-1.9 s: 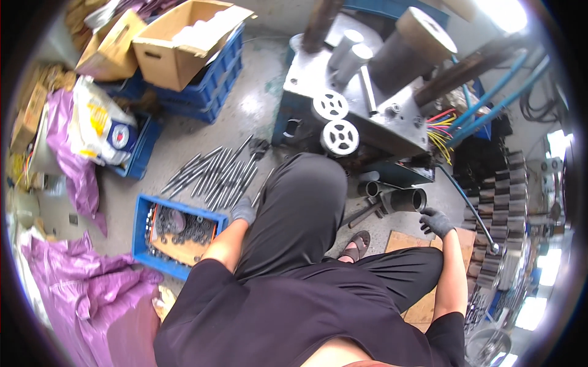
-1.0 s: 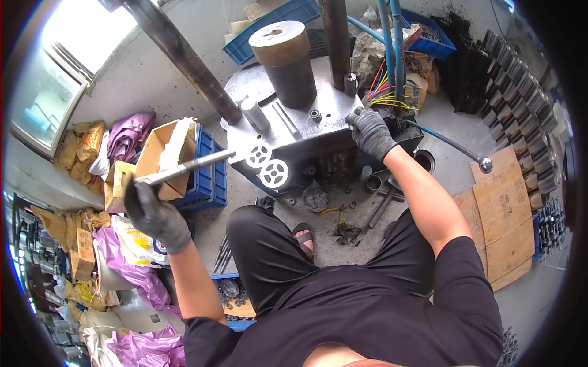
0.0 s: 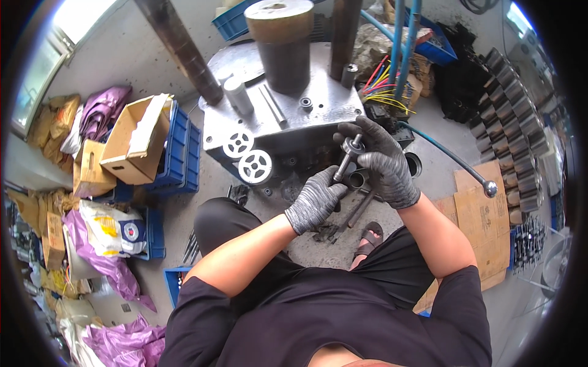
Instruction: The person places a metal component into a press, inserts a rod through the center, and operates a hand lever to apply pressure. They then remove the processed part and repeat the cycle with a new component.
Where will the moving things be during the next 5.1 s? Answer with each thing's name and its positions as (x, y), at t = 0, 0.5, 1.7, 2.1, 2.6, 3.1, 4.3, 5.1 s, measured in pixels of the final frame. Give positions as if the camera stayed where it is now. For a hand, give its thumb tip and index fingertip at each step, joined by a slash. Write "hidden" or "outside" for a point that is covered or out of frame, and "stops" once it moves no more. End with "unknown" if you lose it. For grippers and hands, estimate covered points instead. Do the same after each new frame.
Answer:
steel shaft: (342, 169) (327, 150) (257, 148) (260, 144) (321, 181) (315, 171) (263, 102) outside
spoked metal wheel: (255, 166) (258, 166) (268, 157) (265, 156) (306, 198) (329, 196) (293, 136) (259, 10)
small ball bearing: (354, 146) (331, 147) (257, 149) (260, 147) (318, 185) (310, 163) (276, 115) outside
left hand: (347, 186)/(347, 181) (267, 169)/(256, 147) (248, 145)/(265, 143) (238, 136)/(252, 141) (245, 141)/(258, 147) (328, 171)/(332, 174) (293, 116)/(292, 116) outside
right hand: (362, 154)/(353, 120) (321, 138)/(309, 126) (251, 169)/(256, 133) (246, 161)/(249, 149) (295, 199)/(293, 170) (343, 188)/(341, 164) (351, 227)/(354, 215) (353, 222)/(347, 212)

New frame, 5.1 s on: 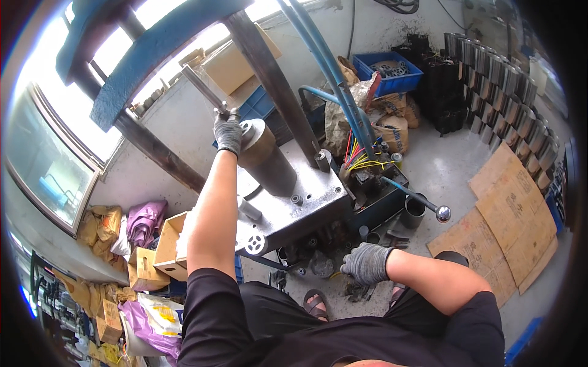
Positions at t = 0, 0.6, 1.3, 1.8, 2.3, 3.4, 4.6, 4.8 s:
blue lever with ball knob: (412, 194) (395, 187) (416, 212) (414, 208) (413, 209) (413, 206) (416, 208) (411, 201)
left hand: (235, 110)/(230, 107) (245, 113)/(242, 111) (244, 112)/(230, 103) (242, 105)/(235, 103) (243, 111)/(234, 104) (244, 114)/(235, 106) stops
right hand: (357, 279)/(352, 272) (388, 227)/(388, 209) (417, 264)/(431, 259) (417, 255)/(429, 255) (415, 254)/(428, 252) (417, 255)/(423, 246) (421, 258)/(429, 252) (418, 246)/(424, 239)

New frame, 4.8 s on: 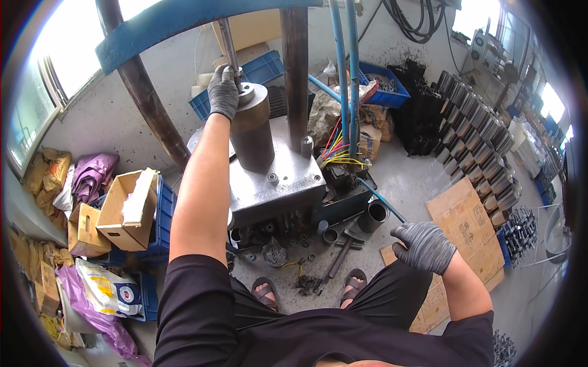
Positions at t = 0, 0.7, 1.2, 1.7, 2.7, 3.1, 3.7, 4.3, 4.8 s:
small ball bearing: (272, 177) (272, 177) (272, 177) (272, 177) (272, 177) (272, 177) (269, 173) (275, 180) (263, 111)
blue lever with ball knob: (386, 204) (388, 206) (389, 203) (389, 203) (386, 143) (385, 145) (392, 184) (399, 195) (399, 195)
left hand: (227, 68)/(234, 67) (229, 74)/(238, 72) (228, 74)/(239, 73) (230, 74)/(240, 75) (210, 75)/(216, 72) (234, 90)/(228, 83) (276, 184)/(277, 178) (270, 173)/(267, 163) (225, 99)/(225, 95)
right hand: (396, 245)/(401, 239) (398, 247)/(403, 242) (401, 242)/(404, 237) (403, 241)/(402, 234) (368, 86)/(385, 92) (371, 91)/(387, 65) (407, 178)/(409, 158) (289, 196)/(281, 177) (262, 118)/(266, 110)

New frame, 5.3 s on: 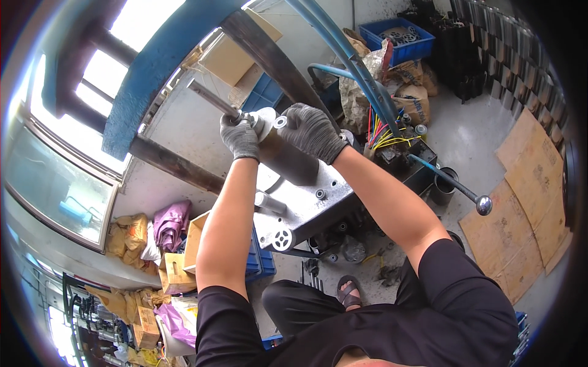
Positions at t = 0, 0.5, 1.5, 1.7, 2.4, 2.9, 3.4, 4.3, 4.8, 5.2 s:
steel shaft: (223, 106) (200, 118) (218, 105) (220, 104) (220, 93) (230, 83) (237, 79) stops
spoked metal wheel: (254, 126) (236, 117) (248, 105) (249, 104) (248, 99) (253, 94) stops
small ball bearing: (237, 117) (210, 117) (229, 105) (231, 104) (229, 95) hidden hidden hidden hidden hidden
small ball bearing: (280, 122) (268, 127) (269, 119) stops
blue lever with ball knob: (447, 177) (447, 177) (441, 172) (436, 166) (417, 119) (423, 139) (426, 173) (436, 182) (442, 187) (443, 183)
left hand: (247, 112)/(240, 108) (222, 106)/(209, 109) (240, 98)/(229, 98) (240, 98)/(229, 98) (241, 92)/(232, 90) (241, 70)/(242, 80) stops
right hand: (285, 127)/(296, 125) (275, 130)/(276, 127) (453, 194)/(457, 179) (446, 159)/(443, 146) (377, 53)/(378, 25) (405, 91)/(403, 75) (435, 201)/(431, 172) (455, 231)/(455, 217) (460, 242)/(464, 233) (466, 236)/(467, 227)

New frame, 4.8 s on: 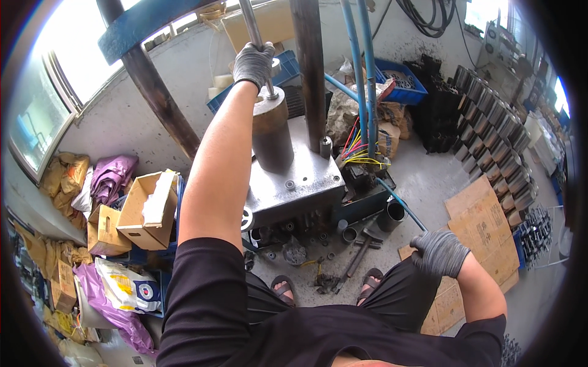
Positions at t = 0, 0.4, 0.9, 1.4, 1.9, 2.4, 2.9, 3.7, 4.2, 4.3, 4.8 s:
blue lever with ball knob: (404, 207) (405, 205) (412, 160) (405, 203) (404, 200) (405, 204) (406, 204) (404, 201) (405, 196) (408, 191) (403, 150)
right hand: (416, 254)/(419, 248) (420, 250)/(421, 244) (417, 112)/(416, 94) (414, 243)/(418, 232) (413, 236)/(417, 231) (414, 246)/(421, 243) (413, 248)/(422, 245) (414, 239)/(418, 234) (421, 217)/(421, 208) (425, 188)/(425, 177) (403, 92)/(407, 88)

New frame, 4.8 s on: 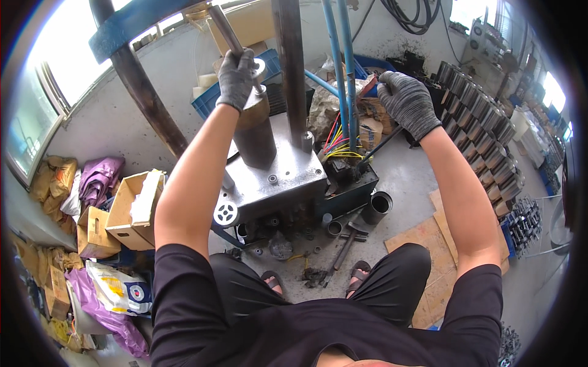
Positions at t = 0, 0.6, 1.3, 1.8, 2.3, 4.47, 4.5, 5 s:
steel shaft: (236, 50) (276, 203) (319, 244) (332, 208) (317, 243) hidden hidden (456, 362)
spoked metal wheel: (253, 71) (288, 211) (316, 229) (332, 208) (316, 244) (484, 206) (489, 219) (458, 360)
small ball bearing: (260, 90) (312, 231) (330, 209) (344, 192) hidden hidden hidden (471, 342)
blue lever with ball knob: (383, 142) (391, 164) (396, 186) stops
left hand: (251, 52)/(250, 56) (269, 183)/(283, 193) (317, 217)/(317, 209) (317, 237)/(332, 223) (312, 223)/(313, 212) (307, 240)/(315, 232) (307, 241)/(315, 233) (310, 256)/(320, 247)
right hand: (382, 86)/(386, 82) (400, 134)/(400, 126) (326, 221)/(317, 244) (348, 200)/(331, 201) (317, 236)/(308, 228) (486, 211)/(484, 208) (494, 222)/(496, 217) (470, 343)/(465, 349)

